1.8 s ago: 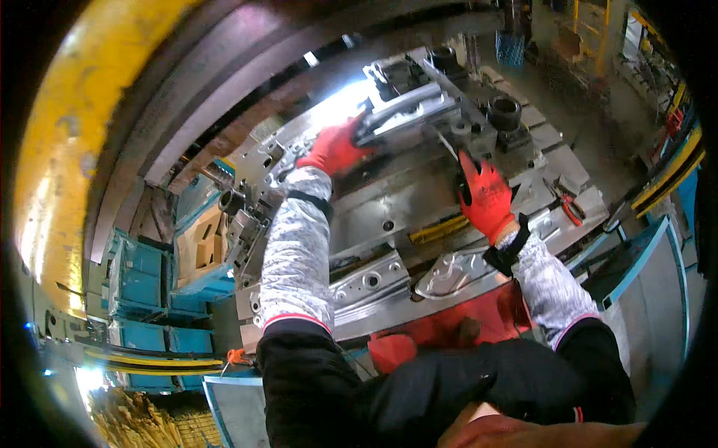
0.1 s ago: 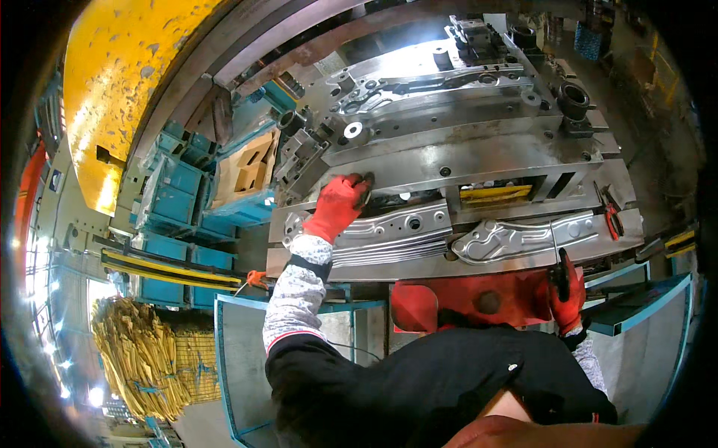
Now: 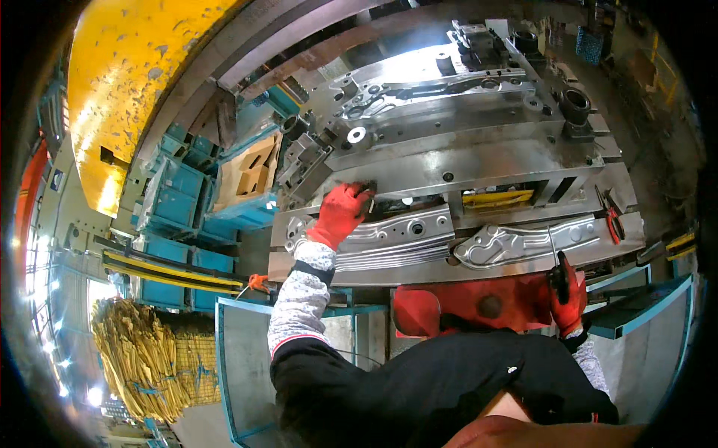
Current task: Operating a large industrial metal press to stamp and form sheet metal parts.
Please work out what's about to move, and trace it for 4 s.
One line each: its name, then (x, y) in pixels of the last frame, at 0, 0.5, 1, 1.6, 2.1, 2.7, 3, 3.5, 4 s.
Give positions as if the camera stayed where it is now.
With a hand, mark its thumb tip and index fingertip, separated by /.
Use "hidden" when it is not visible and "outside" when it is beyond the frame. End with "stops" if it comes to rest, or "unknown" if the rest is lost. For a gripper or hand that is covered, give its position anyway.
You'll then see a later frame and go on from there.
stamped sheet metal part: (530, 241) (530, 241) (530, 241) (530, 241) (530, 241) (541, 238) (538, 236) (500, 130) (439, 88)
black-handled metal pry tool: (558, 264) (550, 267) (545, 268) (547, 268) (551, 272) (564, 302) (573, 323) (576, 296) (563, 293)
left hand: (362, 213)/(371, 192) (313, 120)/(296, 106) (332, 113)/(329, 100) (288, 113)/(280, 101) (358, 186)/(371, 170) (525, 264)/(533, 225) (532, 262)/(539, 220) (494, 180)/(507, 106) (428, 114)/(435, 73)
right hand: (552, 285)/(564, 257) (547, 291)/(558, 264) (541, 290)/(552, 263) (545, 293)/(556, 266) (548, 296)/(558, 271) (560, 321)/(573, 299) (563, 340)/(577, 321) (570, 311)/(581, 292) (558, 301)/(569, 282)

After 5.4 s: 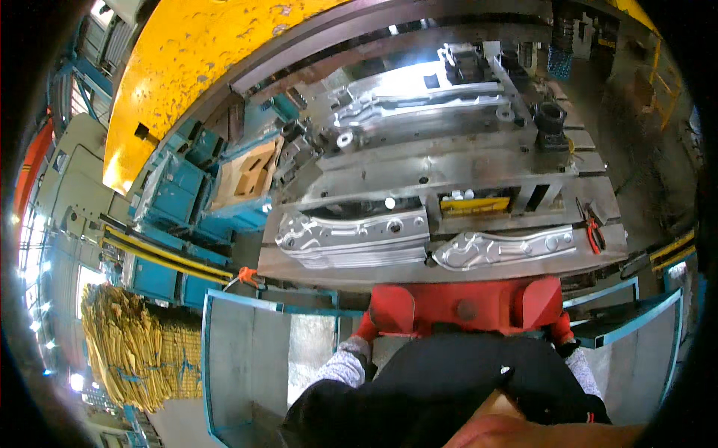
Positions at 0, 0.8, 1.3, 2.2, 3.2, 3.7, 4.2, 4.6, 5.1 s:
stamped sheet metal part: (421, 103) (427, 102) (432, 101) (362, 226) (351, 219) stops
stamped sheet metal part: (507, 246) (507, 246) (507, 246) (507, 246) (518, 246) (504, 181) (429, 102) (430, 105) (422, 102)
black-handled metal pry tool: hidden (591, 303) (503, 147) (512, 144) (565, 323) (587, 297) (557, 287) (550, 278) hidden
left hand: (389, 311)/(391, 303) (347, 293)/(344, 284) (427, 120)/(426, 83) (346, 255)/(357, 209) (512, 270)/(521, 234) (489, 221)/(513, 156) (415, 123)/(425, 86) (416, 126)/(421, 89) (343, 304)/(347, 300)
right hand: (548, 313)/(547, 310) (573, 313)/(586, 299) (504, 168)/(508, 136) (509, 170)/(521, 140) (557, 335)/(568, 319) (576, 316)/(589, 301) (553, 307)/(561, 290) (549, 297)/(564, 278) (559, 319)/(557, 319)

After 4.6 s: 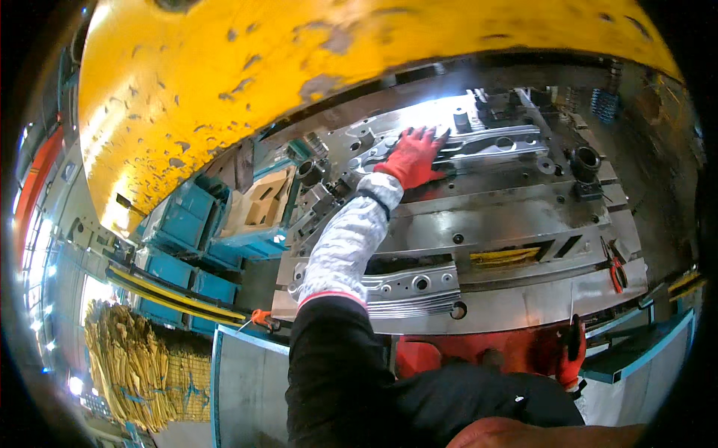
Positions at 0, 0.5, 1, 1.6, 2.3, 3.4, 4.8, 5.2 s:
stamped sheet metal part: (454, 148) (445, 144) (445, 144) (449, 144) (452, 145) (375, 284) (392, 266) (392, 266)
black-handled metal pry tool: (572, 323) hidden hidden hidden (535, 197) (606, 267) hidden hidden
left hand: (444, 176)/(450, 135) (362, 353)/(365, 348) (410, 356)/(413, 347) (411, 361)/(411, 347) (455, 172)/(456, 127) (365, 311)/(377, 268) (306, 258)/(315, 254) (328, 263)/(340, 260)
right hand: (570, 342)/(586, 322) (577, 356)/(575, 355) (566, 341)/(571, 332) (571, 346)/(573, 340) (536, 220)/(541, 185) (602, 283)/(614, 265) (404, 363)/(410, 341) (392, 329)/(398, 317)

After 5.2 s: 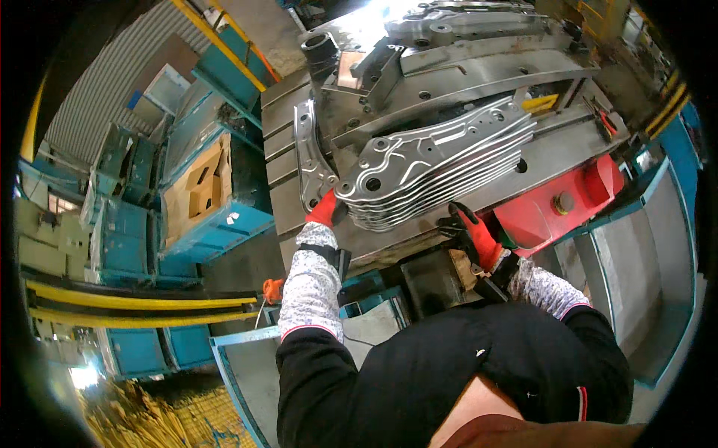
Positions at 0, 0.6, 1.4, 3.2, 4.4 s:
stamped sheet metal part: (432, 143) (431, 158) (445, 170) (399, 256) hidden
stack of stamped metal parts: (438, 168) (443, 180) (461, 187) (416, 252) (378, 305)
left hand: (335, 182)/(344, 179) (325, 211)/(333, 204) (379, 208)/(389, 200) (410, 291)/(403, 269) (388, 336)/(387, 331)
right hand: (458, 217)/(450, 207) (450, 232)/(448, 219) (449, 243)/(450, 229) (457, 261)/(448, 250) (376, 287)/(379, 284)

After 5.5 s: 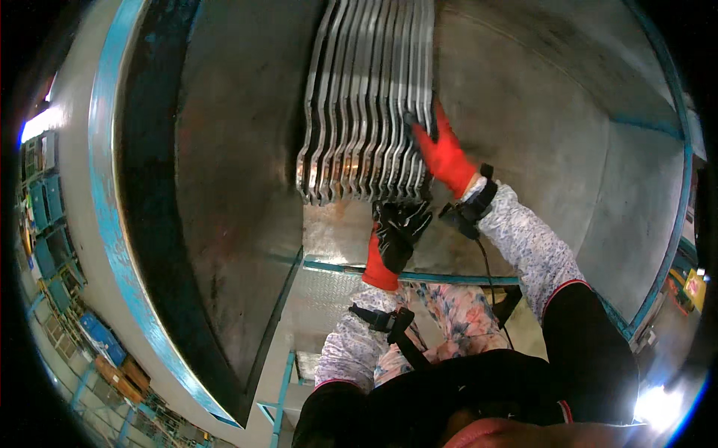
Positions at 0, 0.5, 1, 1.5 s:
stack of stamped metal parts: (368, 95) (353, 79) stops
left hand: (395, 214)/(395, 189) (389, 203)/(408, 184) (409, 255)/(418, 251) (495, 246)/(482, 245)
right hand: (410, 122)/(434, 92) (407, 135)/(433, 100) (494, 272)/(494, 268) (443, 385)/(433, 384)

